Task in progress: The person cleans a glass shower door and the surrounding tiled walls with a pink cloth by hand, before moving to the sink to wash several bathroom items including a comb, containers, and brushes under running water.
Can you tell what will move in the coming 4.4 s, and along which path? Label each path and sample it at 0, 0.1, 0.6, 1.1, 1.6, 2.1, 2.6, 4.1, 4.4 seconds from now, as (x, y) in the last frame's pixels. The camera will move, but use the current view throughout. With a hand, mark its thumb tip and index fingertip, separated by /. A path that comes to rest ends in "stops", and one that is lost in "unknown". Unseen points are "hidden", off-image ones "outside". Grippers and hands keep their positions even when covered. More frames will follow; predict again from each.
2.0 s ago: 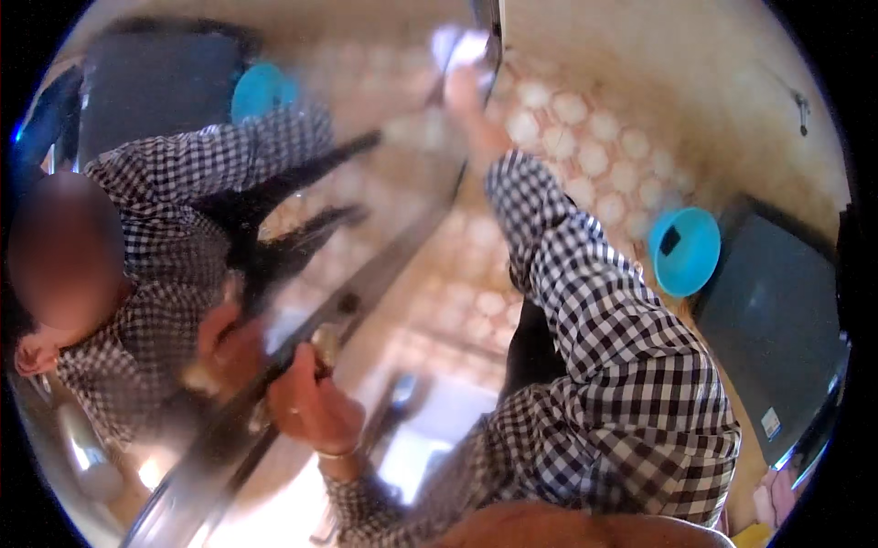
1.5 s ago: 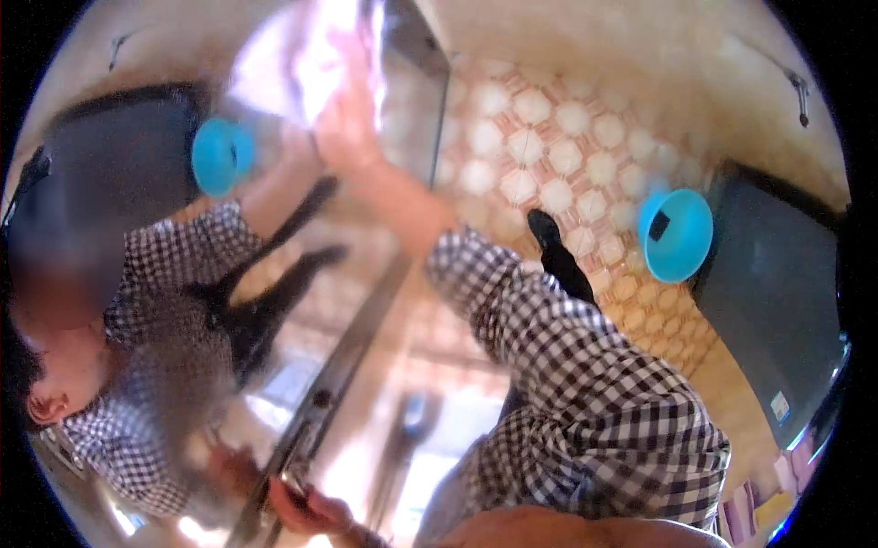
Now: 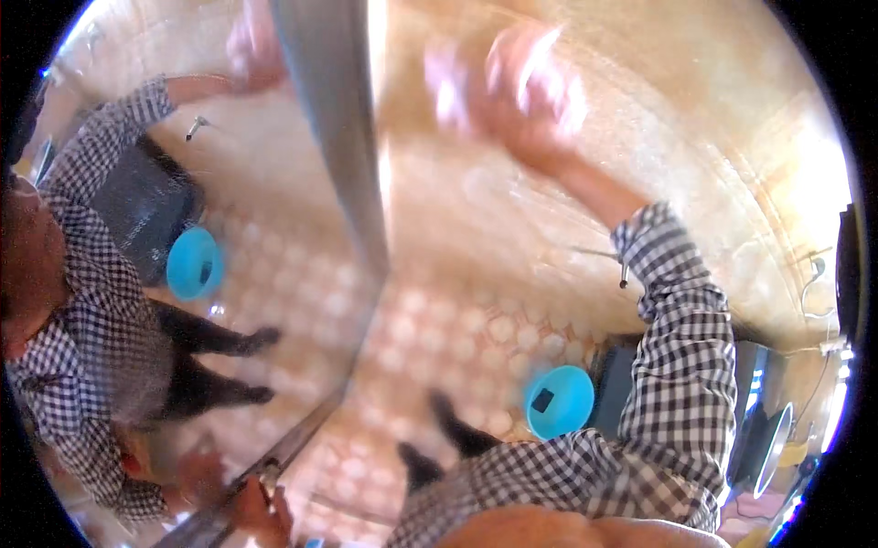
pink cloth: (519, 75) (533, 179) (497, 111) (540, 142) (580, 176) (524, 154) hidden (619, 166) (702, 170)
metal-framed glass shower door: (206, 274) (201, 263) (252, 335) (160, 413) outside stops
left hand: (277, 489)/(251, 475) (268, 484)/(242, 468) (365, 515)/(348, 506) outside outside outside unknown
right hand: (495, 133)/(486, 117) (491, 183)/(481, 168) (466, 118)/(455, 97) (641, 20)/outside (591, 208)/(585, 196) (584, 110)/(575, 70) unknown

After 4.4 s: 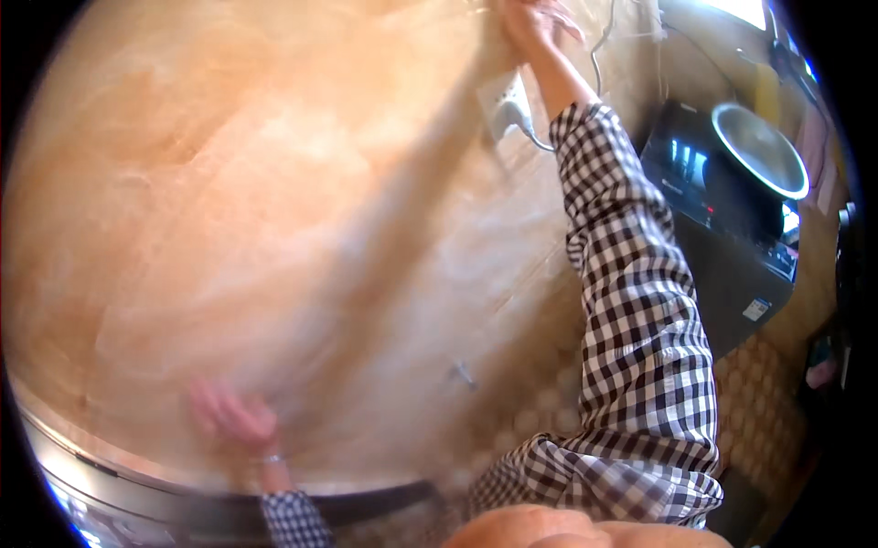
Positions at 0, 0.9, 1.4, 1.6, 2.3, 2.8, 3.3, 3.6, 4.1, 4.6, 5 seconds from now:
pink cloth: (542, 16) (340, 86) (287, 230) (296, 236) (275, 154) (327, 91) (303, 178) (269, 30) (309, 17) outside outside
left hand: (247, 393)/(220, 376) (172, 324)/(154, 309) (248, 279)/(249, 248) (268, 276)/(267, 252) (251, 225)/(250, 199) (148, 225)/(130, 207) (154, 239)/(137, 221) (151, 248)/(135, 231) (150, 255)/(133, 237) (156, 270)/(136, 250) (167, 267)/(148, 249)
right hand: (554, 5)/outside (364, 37)/(354, 43) (291, 224)/(284, 211) (301, 232)/(293, 222) (285, 168)/(285, 139) (329, 96)/(325, 83) (312, 172)/(307, 159) (272, 41)/(275, 39) (318, 25)/(316, 25) outside outside

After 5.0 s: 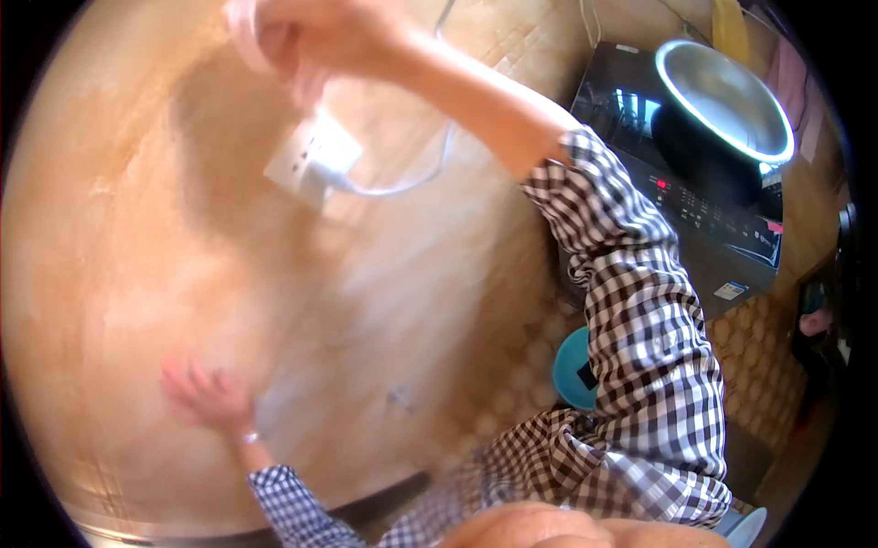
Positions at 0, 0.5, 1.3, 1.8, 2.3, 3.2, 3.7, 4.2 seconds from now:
pink cloth: (268, 41) (452, 20) (495, 52) (521, 192) (453, 344) (412, 382) (498, 293) (451, 323)
left hand: (209, 372)/(185, 359) (191, 465)/(162, 452) (243, 455)/(216, 454) (384, 490)/(369, 496) (371, 478)/(353, 486) (365, 449)/(350, 464) unknown
right hand: (286, 22)/(281, 19) (443, 44)/(436, 33) (471, 58)/(472, 43) (510, 204)/(506, 193) (460, 358)/(451, 361) (427, 391)/(425, 388) (484, 303)/(479, 298) (447, 322)/(447, 313)

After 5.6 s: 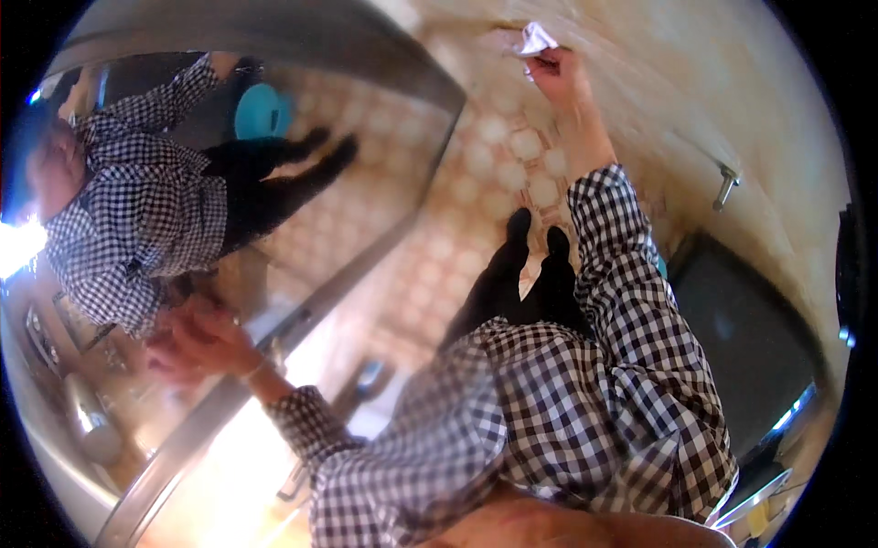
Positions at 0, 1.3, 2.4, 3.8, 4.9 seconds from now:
pink cloth: (532, 40) outside outside (608, 40) (619, 138)
metal-framed glass shower door: (219, 205) outside stops
left hand: (195, 310)/(170, 316) (207, 364)/(175, 356) (470, 236)/(460, 213) (416, 161)/(407, 148) (419, 162)/(411, 153)
right hand: (544, 45)/(536, 37) outside outside (617, 36)/(604, 18) (623, 142)/(614, 133)

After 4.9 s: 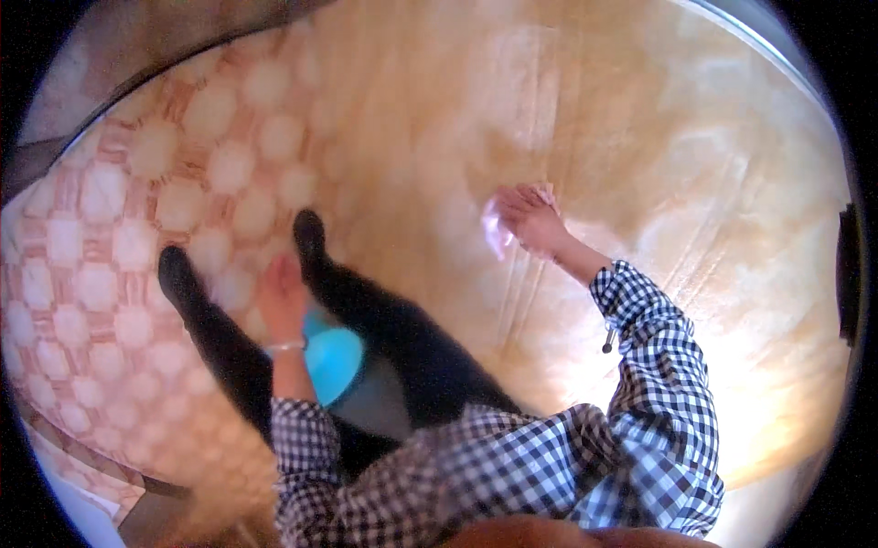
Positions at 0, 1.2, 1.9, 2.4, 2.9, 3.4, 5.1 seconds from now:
pink cloth: (505, 219) outside hidden outside outside outside (178, 51)
metal-framed glass shower door: (123, 48) (123, 48) (123, 48) (123, 48) (123, 48) hidden (172, 47)
left hand: (290, 268)/(284, 256) (301, 273)/(307, 260) (297, 283)/(302, 270) (276, 333)/(274, 308) (249, 390)/(245, 353) (216, 385)/(214, 343) (263, 358)/(264, 339)
right hand: (509, 223)/(500, 214) outside unknown

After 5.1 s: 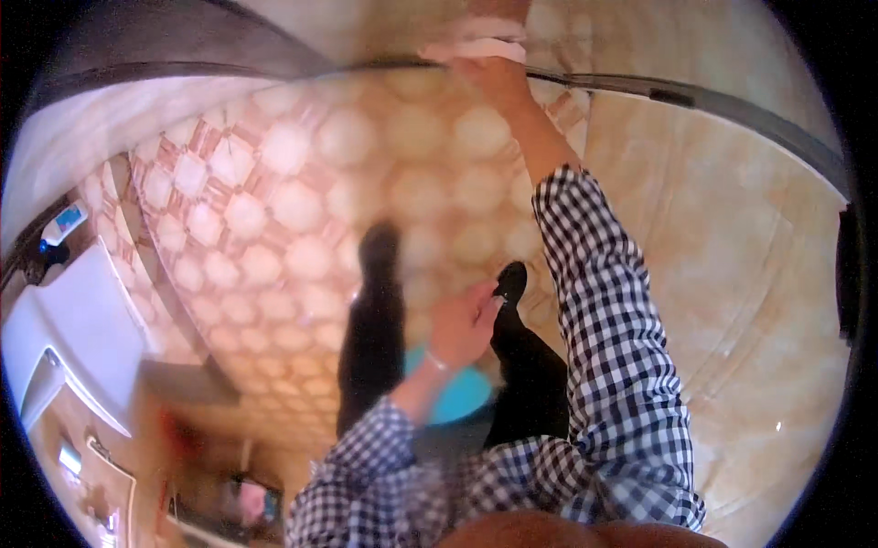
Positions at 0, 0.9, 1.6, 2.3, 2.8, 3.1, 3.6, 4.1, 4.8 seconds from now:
pink cloth: (477, 49) (483, 25) (426, 11) (574, 75) (455, 34) (607, 79) (432, 66) (411, 44) (723, 5)
metal-framed glass shower door: (412, 27) (639, 43) (560, 197) stops
left hand: (494, 303)/(488, 290) (487, 304)/(483, 289) (509, 323)/(508, 303) (500, 352)/(495, 331) (488, 350)/(484, 327) (482, 350)/(479, 327) (465, 299)/(461, 282) (467, 285)/(466, 274) (440, 261)/(436, 250)
right hand: (468, 51)/(467, 45) (464, 46)/(462, 33) (426, 15)/(428, 5) (503, 60)/(507, 51) (446, 59)/(450, 52) (549, 69)/(556, 66) (482, 66)/(474, 43) (446, 69)/(430, 35) (706, 35)/outside

